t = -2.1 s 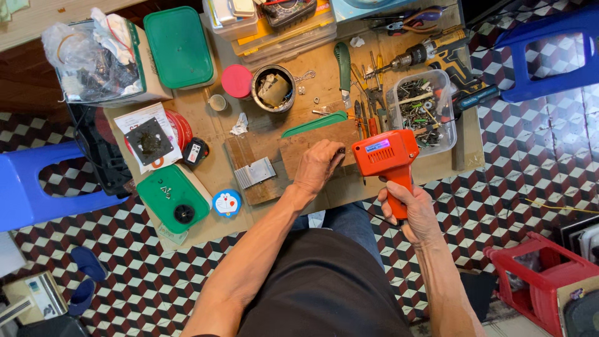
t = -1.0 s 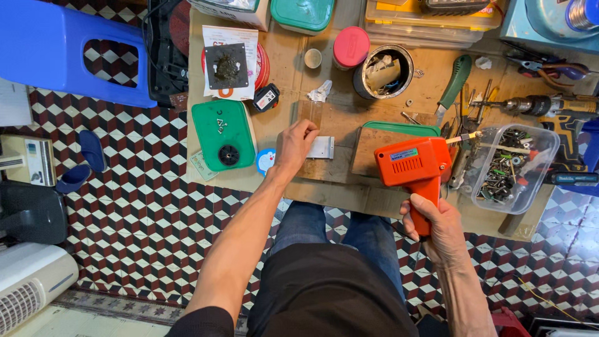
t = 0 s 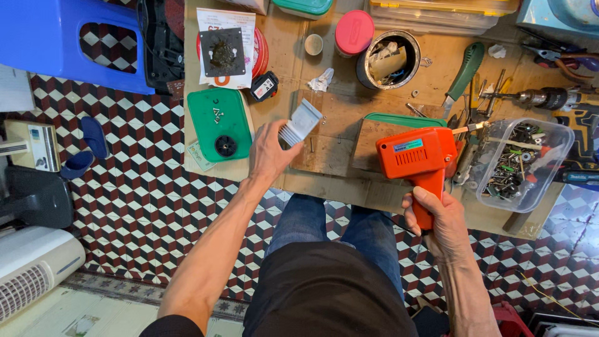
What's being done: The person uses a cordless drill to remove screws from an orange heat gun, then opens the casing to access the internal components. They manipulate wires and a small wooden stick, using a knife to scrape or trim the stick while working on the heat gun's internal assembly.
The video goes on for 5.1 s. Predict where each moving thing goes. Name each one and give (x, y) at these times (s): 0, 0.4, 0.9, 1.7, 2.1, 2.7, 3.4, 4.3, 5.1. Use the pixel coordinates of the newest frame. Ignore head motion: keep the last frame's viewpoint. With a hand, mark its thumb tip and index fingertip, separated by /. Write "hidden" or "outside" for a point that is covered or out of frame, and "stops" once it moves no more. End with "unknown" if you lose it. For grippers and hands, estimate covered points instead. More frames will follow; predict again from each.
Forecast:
orange heat gun (soldering gun) body: (419, 164) (422, 167) (421, 167) (414, 162) (412, 161) (417, 173) (416, 170) (415, 185) (406, 170)
aluminum heat sink: (301, 123) (309, 109) stops
small metal screw: (311, 145) (311, 145) (311, 145) (290, 140) (286, 134) (281, 124) stops
left hand: (299, 147)/(286, 125) (310, 131)/(292, 109) (310, 157)/(301, 149) (285, 136)/(289, 138) (279, 129)/(282, 130) (323, 140)/(331, 136) (378, 150)/(380, 136) (424, 162)/(424, 157) (348, 117)/(360, 107)
right hand: (420, 189)/(413, 192) (423, 194)/(415, 193) (420, 194)/(413, 194) (416, 188)/(407, 190) (414, 188)/(407, 189) (423, 200)/(409, 192) (417, 198)/(410, 200) (403, 195)/(396, 199) (442, 184)/(403, 178)

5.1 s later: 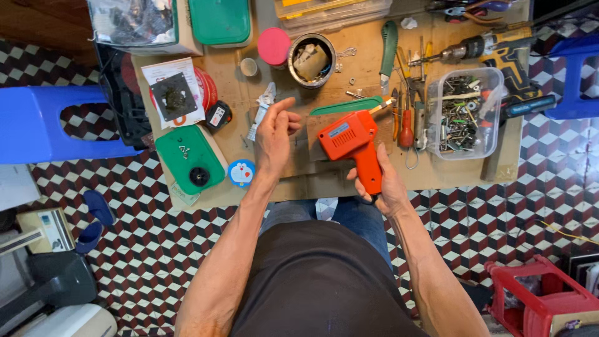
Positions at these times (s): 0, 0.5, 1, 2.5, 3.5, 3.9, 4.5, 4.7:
orange heat gun (soldering gun) body: (353, 143) (357, 140) (374, 134) (386, 136) (357, 130) (346, 134) (347, 140) (343, 140)
orange casing half: hidden hidden hidden hidden (359, 126) (347, 131) (348, 137) (344, 136)
left hand: (283, 112)/(292, 101) (282, 155)/(290, 148) (291, 163)/(290, 158) (305, 142)/(310, 136) (332, 115)/(349, 107) (328, 112)/(352, 102) (329, 110)/(353, 106) (322, 111)/(347, 106)
right hand: (385, 146)/(355, 152) (386, 142)/(359, 147) (382, 152)/(374, 155) (393, 160)/(386, 163) (357, 173)/(375, 135) (336, 174)/(353, 159) stops

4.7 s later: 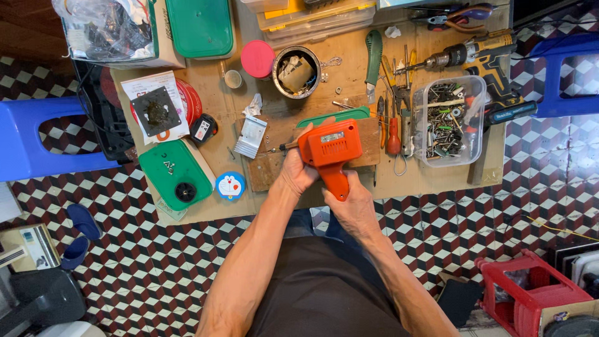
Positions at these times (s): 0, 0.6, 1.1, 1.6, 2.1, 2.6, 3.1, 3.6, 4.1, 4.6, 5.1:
orange heat gun (soldering gun) body: (330, 153) (324, 144) (352, 148) (370, 144) (356, 148) (345, 145) (346, 146) (344, 144) (346, 140) (349, 138) (340, 131)
orange casing half: (331, 149) (324, 141) (353, 145) (372, 142) (357, 145) (346, 142) (347, 143) (345, 141) (347, 136) (349, 134) (342, 128)
left hand: (309, 124)/(333, 119) (300, 125)/(318, 119) (323, 125)/(345, 121) (304, 130)/(327, 131) (268, 164)/(270, 154) (277, 155)/(273, 139) (277, 173)/(273, 161) (293, 181)/(288, 171) (314, 185)/(309, 176) (370, 178)/(332, 165) (331, 172)/(310, 155)
right hand: (326, 192)/(340, 172) (335, 196)/(334, 168) (335, 183)/(346, 175) (348, 177)/(356, 174) (336, 178)/(350, 178) (329, 178)/(342, 173) (328, 178)/(341, 168) (326, 177)/(342, 165) (355, 168)/(364, 154) (372, 151)/(362, 104) (355, 153)/(363, 113)

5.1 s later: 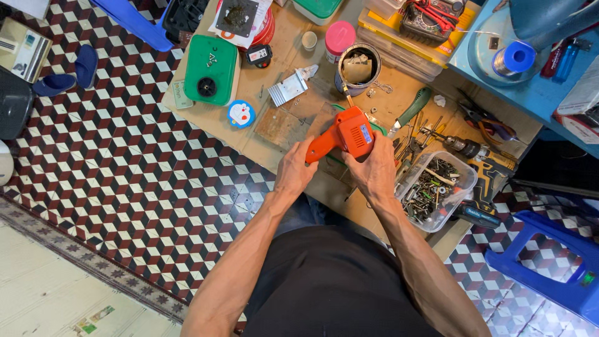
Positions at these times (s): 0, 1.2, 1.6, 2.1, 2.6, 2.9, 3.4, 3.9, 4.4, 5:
orange heat gun (soldering gun) body: (345, 135) (342, 131) (341, 131) (340, 132) (332, 135) (320, 128) stops
orange casing half: (348, 134) (346, 131) (346, 131) (344, 131) (368, 123) (380, 145) (279, 90) outside (287, 12) (290, 7)
left hand: (316, 161)/(311, 135) (315, 160)/(306, 140) (315, 159)/(305, 141) (307, 169)/(293, 144) (303, 166)/(297, 153) (280, 158)/(279, 147) (271, 116)/(263, 106) outside/(300, 2) (287, 14)/outside (293, 135)/(298, 133)
right hand: (344, 156)/(371, 132) (341, 152)/(368, 126) (340, 151)/(366, 126) (342, 149)/(365, 126) (369, 141)/(391, 123) (380, 162)/(404, 135) (291, 127)/(318, 76) (348, 187)/(375, 182) (307, 194)/(325, 194) (333, 174)/(340, 175)

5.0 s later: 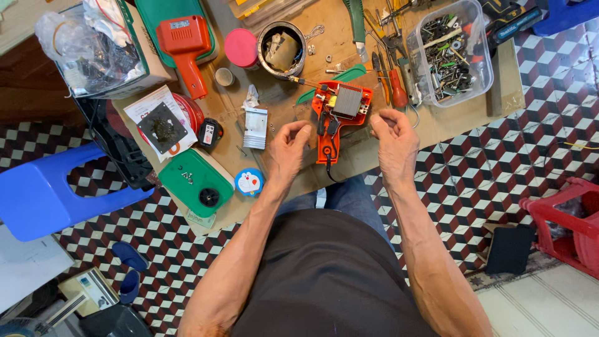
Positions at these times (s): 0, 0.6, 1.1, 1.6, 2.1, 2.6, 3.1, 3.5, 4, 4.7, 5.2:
orange heat gun (soldering gun) body: (338, 112) (340, 105) (341, 104) (342, 102) (341, 101) (340, 102) (341, 102) (339, 103) stops
left hand: (308, 128)/(307, 123) (322, 127)/(316, 123) (318, 127)/(318, 127) (317, 127)/(315, 125) (323, 131)/(317, 125) (324, 132)/(315, 127) (322, 117)/(323, 120) (323, 118)/(322, 123) (321, 116)/(318, 121) (325, 121)/(326, 128) (326, 125)/(328, 128)
right hand: (375, 117)/(378, 111) (360, 102)/(373, 92) (360, 101)/(369, 93) (360, 102)/(367, 94) (359, 101)/(367, 94) (359, 101)/(368, 93) (360, 101)/(369, 93) (361, 101)/(369, 93) (360, 100)/(369, 93) (354, 90)/(356, 81) (360, 92)/(360, 83)

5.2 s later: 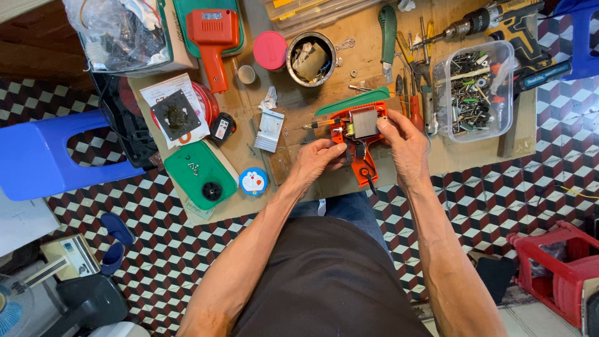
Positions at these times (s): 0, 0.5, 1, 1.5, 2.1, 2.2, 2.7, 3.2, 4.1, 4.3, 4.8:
left hand: (340, 147)/(342, 149) (355, 143)/(352, 118) (366, 146)/(366, 114) (367, 144)/(365, 112) (367, 144)/(365, 112) (368, 142)/(366, 110) (326, 133)/(315, 103) (329, 157)/(321, 141) (337, 149)/(342, 156) (358, 155)/(361, 159) (393, 206)/(387, 196)
right hand: (381, 123)/(382, 113) (375, 136)/(384, 118) (392, 137)/(389, 125) (386, 129)/(385, 125) (382, 126)/(383, 124) (383, 126)/(384, 123) (394, 120)/(395, 117) (372, 137)/(368, 102) (488, 175)/(489, 160) (497, 172)/(498, 160) (491, 110)/(484, 103)

